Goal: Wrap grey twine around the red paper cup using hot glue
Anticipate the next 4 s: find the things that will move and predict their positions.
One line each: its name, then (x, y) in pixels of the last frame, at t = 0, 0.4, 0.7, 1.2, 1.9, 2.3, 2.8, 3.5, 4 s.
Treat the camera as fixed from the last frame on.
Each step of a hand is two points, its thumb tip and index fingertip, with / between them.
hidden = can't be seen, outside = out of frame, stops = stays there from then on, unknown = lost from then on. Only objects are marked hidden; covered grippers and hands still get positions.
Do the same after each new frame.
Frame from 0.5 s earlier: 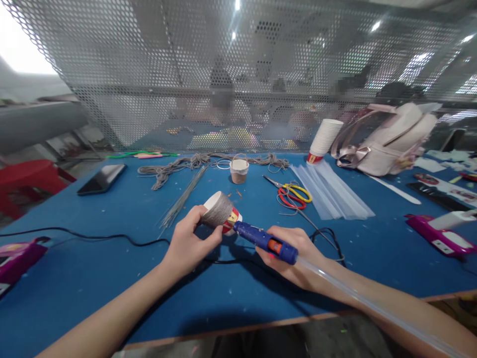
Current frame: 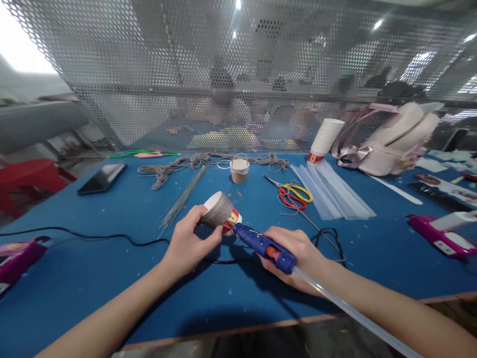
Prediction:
blue hot glue gun: (264, 247) (266, 239) (264, 245) (261, 250) (274, 227) (274, 225) (274, 224) (274, 231) (265, 246)
right hand: (262, 257)/(262, 255) (263, 250)/(268, 252) (261, 253)/(267, 256) (260, 259)/(266, 261) (265, 237)/(281, 247) (266, 238)/(279, 245) (268, 234)/(281, 243) (267, 239)/(280, 249) (263, 256)/(269, 261)

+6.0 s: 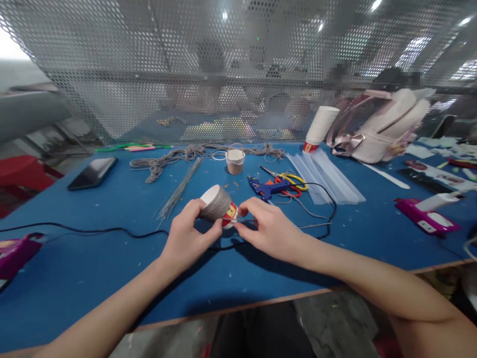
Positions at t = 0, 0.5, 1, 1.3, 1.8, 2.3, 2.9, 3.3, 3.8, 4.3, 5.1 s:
red paper cup wrapped in grey twine: (219, 205) (227, 217) stops
left hand: (219, 218)/(213, 216) (228, 226)/(222, 226) (230, 226)/(226, 227) (229, 225)/(225, 228) (231, 230)/(227, 228) (230, 228)/(224, 230) stops
right hand: (237, 225)/(236, 221) (240, 221)/(239, 227) (241, 220)/(242, 228) (242, 227)/(248, 234) (241, 223)/(246, 229) (242, 224)/(246, 232) (243, 224)/(246, 231) (243, 224)/(246, 231) (244, 221)/(247, 229) (245, 220)/(247, 226) (246, 218)/(249, 223)

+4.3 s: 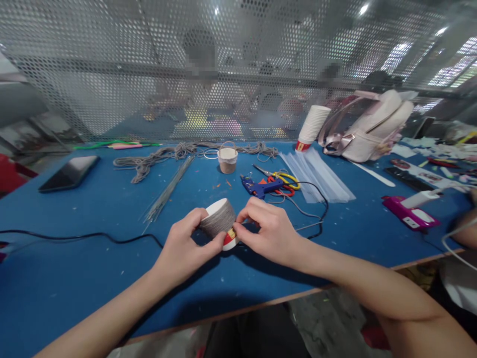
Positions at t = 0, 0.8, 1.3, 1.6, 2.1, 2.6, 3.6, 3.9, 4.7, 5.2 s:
red paper cup wrapped in grey twine: (220, 222) (221, 222) (220, 222) (220, 222) (221, 224) (222, 213) (234, 193) (231, 192) (238, 196) (235, 201)
blue hot glue gun: (260, 187) (260, 187) (260, 187) (260, 187) (260, 187) (260, 187) (260, 187) (260, 187) (249, 186) (272, 157)
grey twine strand: (303, 228) (305, 227) (306, 227) (308, 227) (316, 224) stops
left hand: (222, 231)/(212, 232) (220, 231)/(213, 230) (218, 232)/(212, 231) (217, 232)/(211, 229) (214, 229)/(214, 218) (221, 226)/(222, 221) (231, 208)/(237, 188) (231, 203)/(232, 187) (234, 206)/(236, 191) (233, 210)/(229, 194)
right hand: (237, 222)/(240, 228) (238, 220)/(242, 225) (237, 220)/(241, 224) (233, 220)/(235, 213) (231, 225)/(226, 201) (236, 223)/(230, 200) (231, 213)/(238, 174) (240, 217)/(238, 185) (266, 190)/(254, 186) (278, 174)/(272, 161)

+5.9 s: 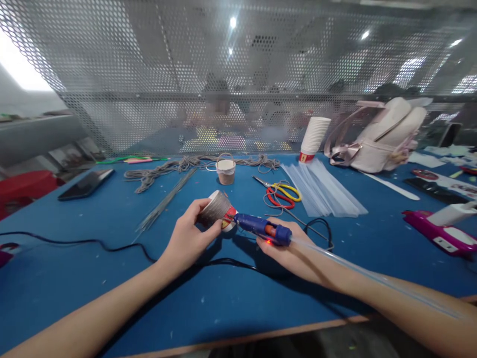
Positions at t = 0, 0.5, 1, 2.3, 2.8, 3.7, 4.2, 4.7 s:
blue hot glue gun: (262, 228) (260, 232) (258, 236) (268, 228) (270, 228) (273, 223) (273, 224) (276, 214)
left hand: (222, 220)/(218, 206) (223, 221)/(220, 208) (224, 222)/(219, 209) (221, 224)/(217, 212) (219, 225)/(214, 215) (216, 230)/(212, 216) (216, 232)/(211, 217) (216, 231)/(209, 219)
right hand: (259, 240)/(264, 244) (258, 244)/(263, 249) (259, 247)/(266, 251) (263, 240)/(272, 246) (265, 239)/(274, 245) (268, 238)/(285, 246) (267, 242)/(284, 250) (271, 231)/(286, 240)

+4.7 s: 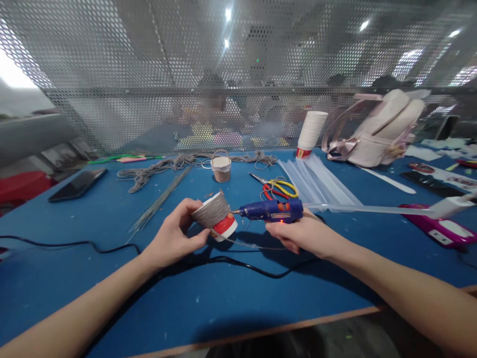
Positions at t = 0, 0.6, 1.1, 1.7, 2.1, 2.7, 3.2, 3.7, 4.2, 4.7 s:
blue hot glue gun: (271, 211) (252, 199) (265, 196) stops
grey twine strand: (265, 249) (265, 249) (293, 213) (304, 217) stops
left hand: (210, 230)/(203, 218) (209, 231)/(210, 216) (213, 226)/(210, 213) (220, 225)/(214, 215) (223, 228)/(219, 217) (221, 229)/(218, 219) (224, 230)/(215, 224) (224, 229)/(212, 227) (221, 229)/(211, 227) (219, 229)/(211, 226)
right hand: (265, 229)/(281, 237) (268, 195)/(253, 196) (236, 225)/(237, 218) (230, 224)/(229, 227) (231, 222)/(232, 224) (232, 222)/(234, 224) (230, 224)/(233, 227) (230, 225)/(234, 227) (232, 222)/(235, 226) (232, 220)/(235, 224)

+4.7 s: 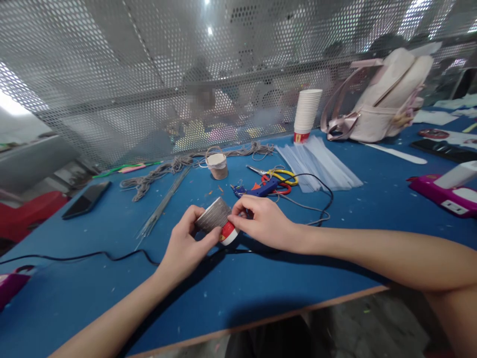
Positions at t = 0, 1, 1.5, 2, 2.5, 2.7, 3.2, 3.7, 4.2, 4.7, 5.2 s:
red paper cup wrapped in grey twine: (216, 219) (220, 203) (221, 198) (205, 189) (213, 194) (212, 199) (212, 199) (211, 202) stops
blue hot glue gun: (259, 189) (259, 189) (259, 189) (259, 189) (249, 189) (261, 165) (257, 203) (249, 222) (250, 220) (249, 221) (253, 214)
grey twine strand: (304, 207) (305, 206) (305, 206) (234, 209) (309, 210) stops
left hand: (219, 227)/(211, 225) (216, 217)/(214, 204) (223, 213)/(221, 190) (207, 201)/(207, 181) (213, 202)/(211, 185) (213, 206)/(211, 189) (216, 210)/(209, 191) (216, 213)/(211, 197) stops
right hand: (231, 217)/(234, 220) (224, 226)/(226, 199) (222, 221)/(229, 198) (241, 230)/(243, 221) (262, 189)/(254, 187) (270, 166)/(263, 159) (253, 216)/(257, 218) (246, 233)/(256, 235) (247, 232)/(257, 236) (248, 231)/(258, 235) (249, 228)/(259, 234)

